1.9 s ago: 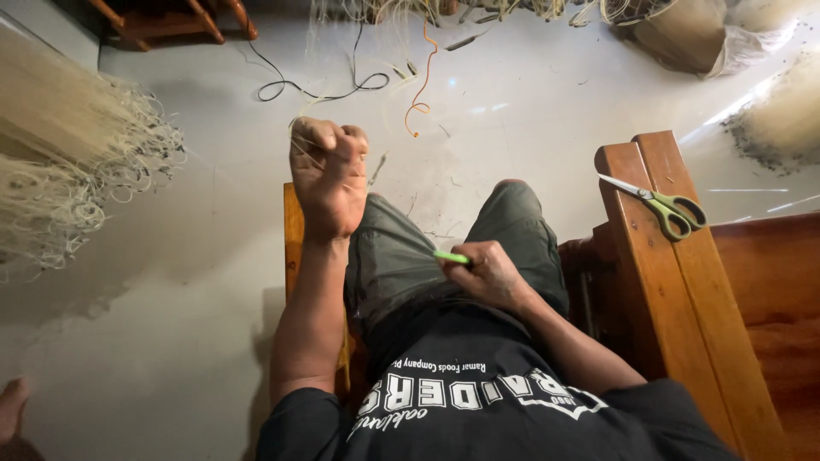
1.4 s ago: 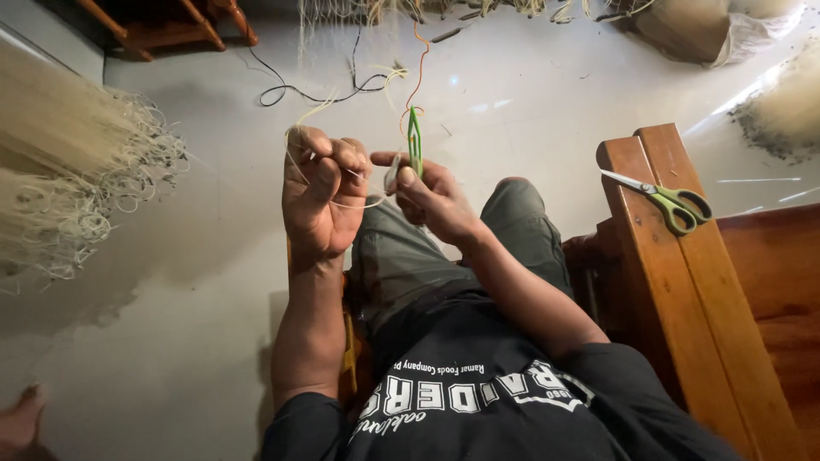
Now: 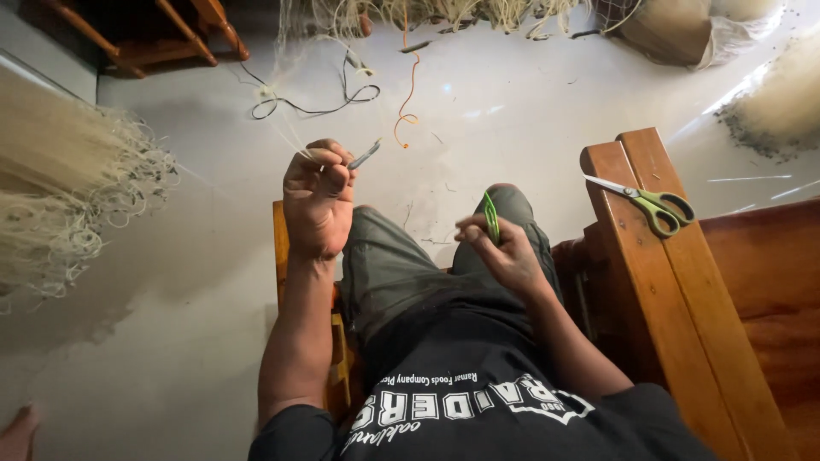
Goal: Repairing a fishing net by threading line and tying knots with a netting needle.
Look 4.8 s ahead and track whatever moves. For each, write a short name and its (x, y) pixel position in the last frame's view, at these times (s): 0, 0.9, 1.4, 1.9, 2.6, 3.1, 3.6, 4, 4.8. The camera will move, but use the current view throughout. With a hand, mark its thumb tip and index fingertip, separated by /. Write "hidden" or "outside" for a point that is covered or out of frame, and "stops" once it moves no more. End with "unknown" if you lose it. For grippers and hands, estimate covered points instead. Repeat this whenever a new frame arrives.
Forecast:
green plastic netting needle: (492, 223) (465, 213) (574, 153) (753, 291) (699, 283) (633, 245) (470, 228) (587, 173) (477, 251)
fishing net line with gray sinker: (363, 158) (409, 168) (490, 206) (489, 168) (409, 163) (435, 169) (464, 191) (466, 181) (457, 174)
left hand: (344, 167)/(333, 165) (429, 212)/(387, 174) (501, 248)/(491, 189) (510, 210)/(485, 171) (424, 160)/(407, 163) (441, 172)/(404, 164) (480, 208)/(437, 185) (467, 195)/(442, 183) (450, 197)/(444, 191)
right hand: (466, 228)/(458, 221) (478, 213)/(469, 234) (535, 167)/(550, 140) (793, 283)/outside (703, 325)/(704, 270) (630, 244)/(611, 247) (480, 222)/(466, 230) (578, 201)/(563, 165) (482, 271)/(458, 266)

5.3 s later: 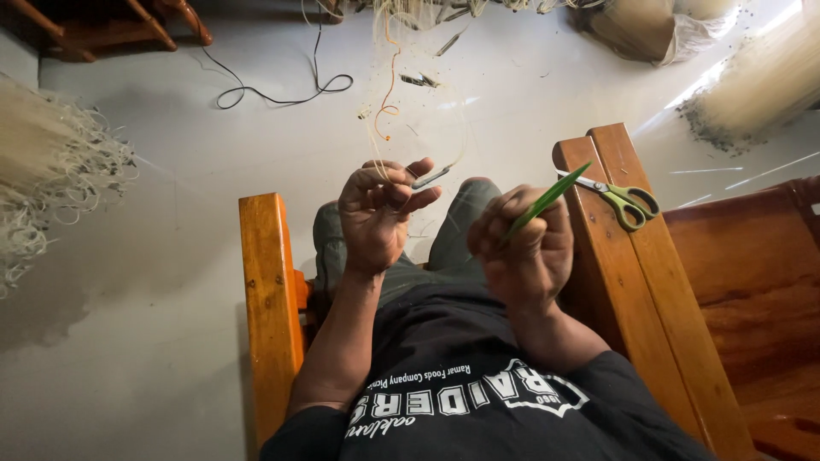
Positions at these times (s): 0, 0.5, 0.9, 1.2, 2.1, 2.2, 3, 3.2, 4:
green plastic netting needle: (547, 200) (678, 220) (546, 197) (595, 247) (622, 325) (621, 324) (591, 350) (518, 230) (389, 183)
fishing net line with gray sinker: (430, 178) (389, 163) (339, 164) (342, 168) (354, 161) (358, 164) (386, 147) (391, 165) (402, 179)
left hand: (403, 189)/(401, 183) (375, 190)/(369, 182) (323, 187)/(310, 180) (320, 187)/(312, 183) (338, 179)/(334, 174) (343, 183)/(338, 176) (387, 164)/(383, 155) (369, 170)/(349, 144) (409, 185)/(380, 149)
right hand: (539, 229)/(509, 214) (691, 234)/(713, 209) (540, 205)/(533, 183) (546, 238)/(533, 236) (562, 333)/(523, 326) (533, 320)/(514, 321) (504, 343)/(474, 337) (512, 223)/(468, 184) (415, 206)/(406, 155)

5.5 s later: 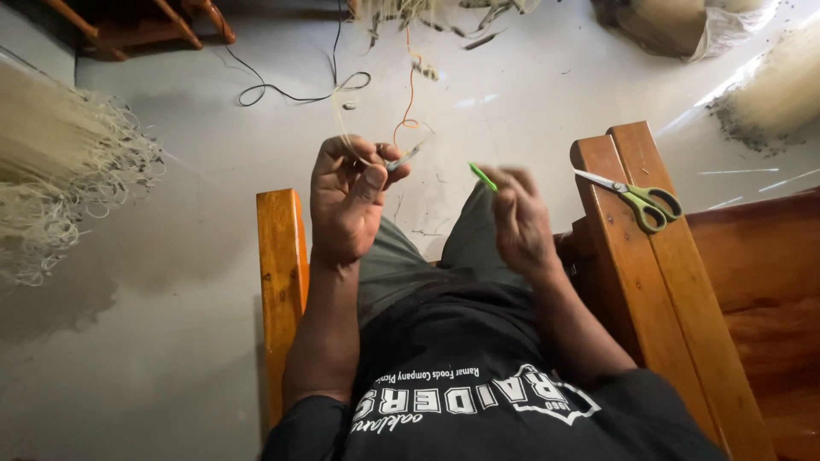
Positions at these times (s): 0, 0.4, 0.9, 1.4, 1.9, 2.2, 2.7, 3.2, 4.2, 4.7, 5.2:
green plastic netting needle: (486, 178) (434, 148) (467, 187) (595, 193) (441, 200) (420, 157) (483, 225) (497, 204) (441, 278) (458, 335) (424, 153)
fishing net line with gray sinker: (402, 160) (408, 173) (429, 174) (339, 164) (363, 171) (385, 184) (411, 185) (377, 180) (398, 203) (358, 178) (363, 186)
left hand: (378, 170)/(368, 149) (383, 185)/(373, 177) (422, 181)/(412, 180) (315, 164)/(295, 156) (376, 190)/(324, 160) (385, 209)/(340, 170) (386, 185)/(370, 178) (355, 187)/(343, 179) (370, 205)/(359, 197) (395, 189)/(353, 180) (333, 154)/(331, 169)
right hand: (497, 193)/(477, 174) (442, 149)/(445, 141) (444, 176)/(451, 142) (569, 205)/(563, 198) (457, 205)/(441, 192) (428, 160)/(434, 145) (447, 225)/(436, 153) (482, 213)/(468, 211) (431, 286)/(443, 297) (439, 319)/(466, 320) (446, 146)/(446, 125)

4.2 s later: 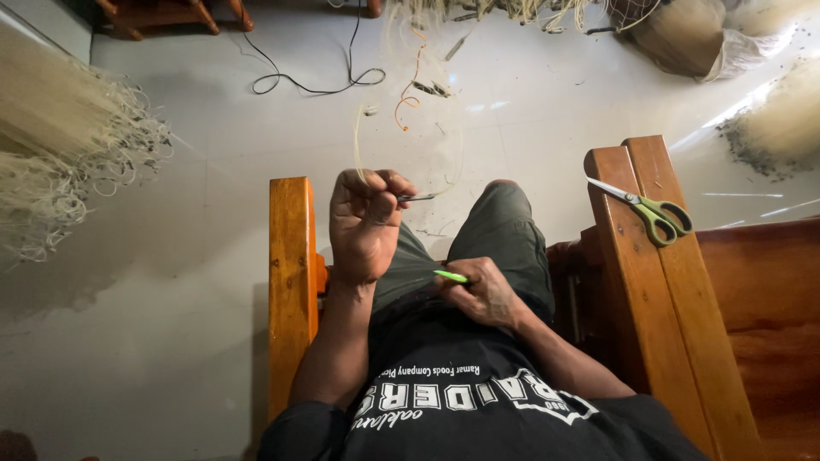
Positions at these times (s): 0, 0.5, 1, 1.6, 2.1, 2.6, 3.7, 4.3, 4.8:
green plastic netting needle: (452, 277) (468, 333) (451, 149) (387, 189) (751, 180) (483, 237) (457, 171) (445, 183) (407, 233)
fishing net line with gray sinker: (418, 197) (382, 169) (386, 177) (383, 161) (386, 163) (391, 159) (422, 191) (423, 197) (418, 186)
left hand: (390, 198)/(379, 189) (418, 182)/(377, 171) (359, 143)/(355, 158) (387, 168)/(382, 166) (400, 174)/(359, 148) (393, 156)/(361, 147) (405, 190)/(383, 184) (415, 186)/(393, 180) (407, 168)/(379, 162)
right hand: (441, 283)/(453, 295) (451, 316)/(477, 319) (475, 143)/(475, 122) (392, 198)/(398, 147) (692, 200)/(715, 176) (478, 254)/(477, 264) (476, 152)/(478, 151) (446, 208)/(454, 152) (402, 263)/(404, 272)

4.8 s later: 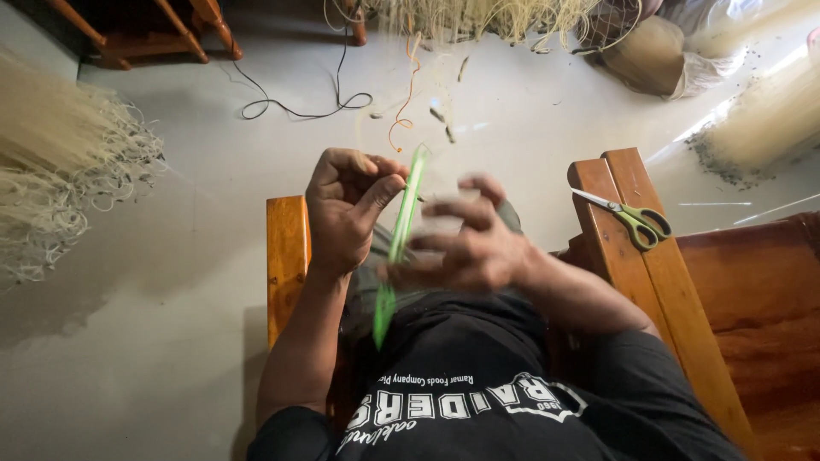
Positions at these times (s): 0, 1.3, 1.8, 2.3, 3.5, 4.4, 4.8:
green plastic netting needle: (401, 237) (443, 168) (438, 144) (665, 203) (564, 202) (507, 261) (515, 189)
fishing net line with gray sinker: (410, 193) (390, 175) (411, 186) (382, 173) (377, 181) (408, 183) (394, 169)
left hand: (399, 178)/(372, 172) (391, 180)/(370, 173) (419, 190)/(404, 183) (379, 181)/(356, 175) (377, 188)/(347, 176) (398, 190)/(384, 181) (388, 178)/(374, 173)
right hand: (397, 265)/(400, 273) (453, 174)/(450, 166) (424, 155)/(446, 113) (701, 219)/(705, 183) (569, 204)/(535, 176) (477, 247)/(487, 243) (489, 208)/(493, 188)

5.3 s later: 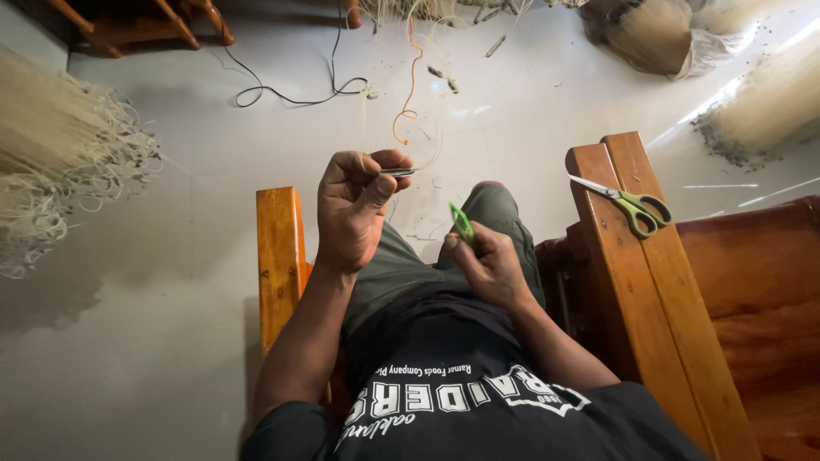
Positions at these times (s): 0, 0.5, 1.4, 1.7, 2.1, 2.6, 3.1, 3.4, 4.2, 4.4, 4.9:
green plastic netting needle: (463, 225) (438, 245) (447, 273) (412, 173) (389, 161) (531, 313) (591, 203) (493, 170) (546, 260) (492, 290) (448, 283)
fishing net line with gray sinker: (396, 172) (415, 181) (380, 182) (351, 187) (365, 194) (365, 180) (350, 171) (358, 177) (363, 183) (357, 179) (355, 169)
left hand: (388, 181)/(374, 173) (404, 190)/(390, 180) (387, 190)/(362, 187) (330, 166)/(323, 182) (343, 173)/(338, 176) (344, 169)/(343, 174) (323, 163)/(326, 166) (336, 171)/(336, 175) (341, 173)/(343, 175) (367, 176)/(342, 177) (377, 162)/(348, 159)
right hand: (448, 236)/(454, 253) (433, 259)/(440, 269) (438, 276)/(434, 264) (434, 166)/(428, 143) (395, 179)/(407, 130) (440, 206)/(460, 202) (603, 222)/(565, 197) (482, 195)/(460, 200) (492, 263)/(476, 255) (452, 292)/(438, 289) (420, 291)/(407, 289)

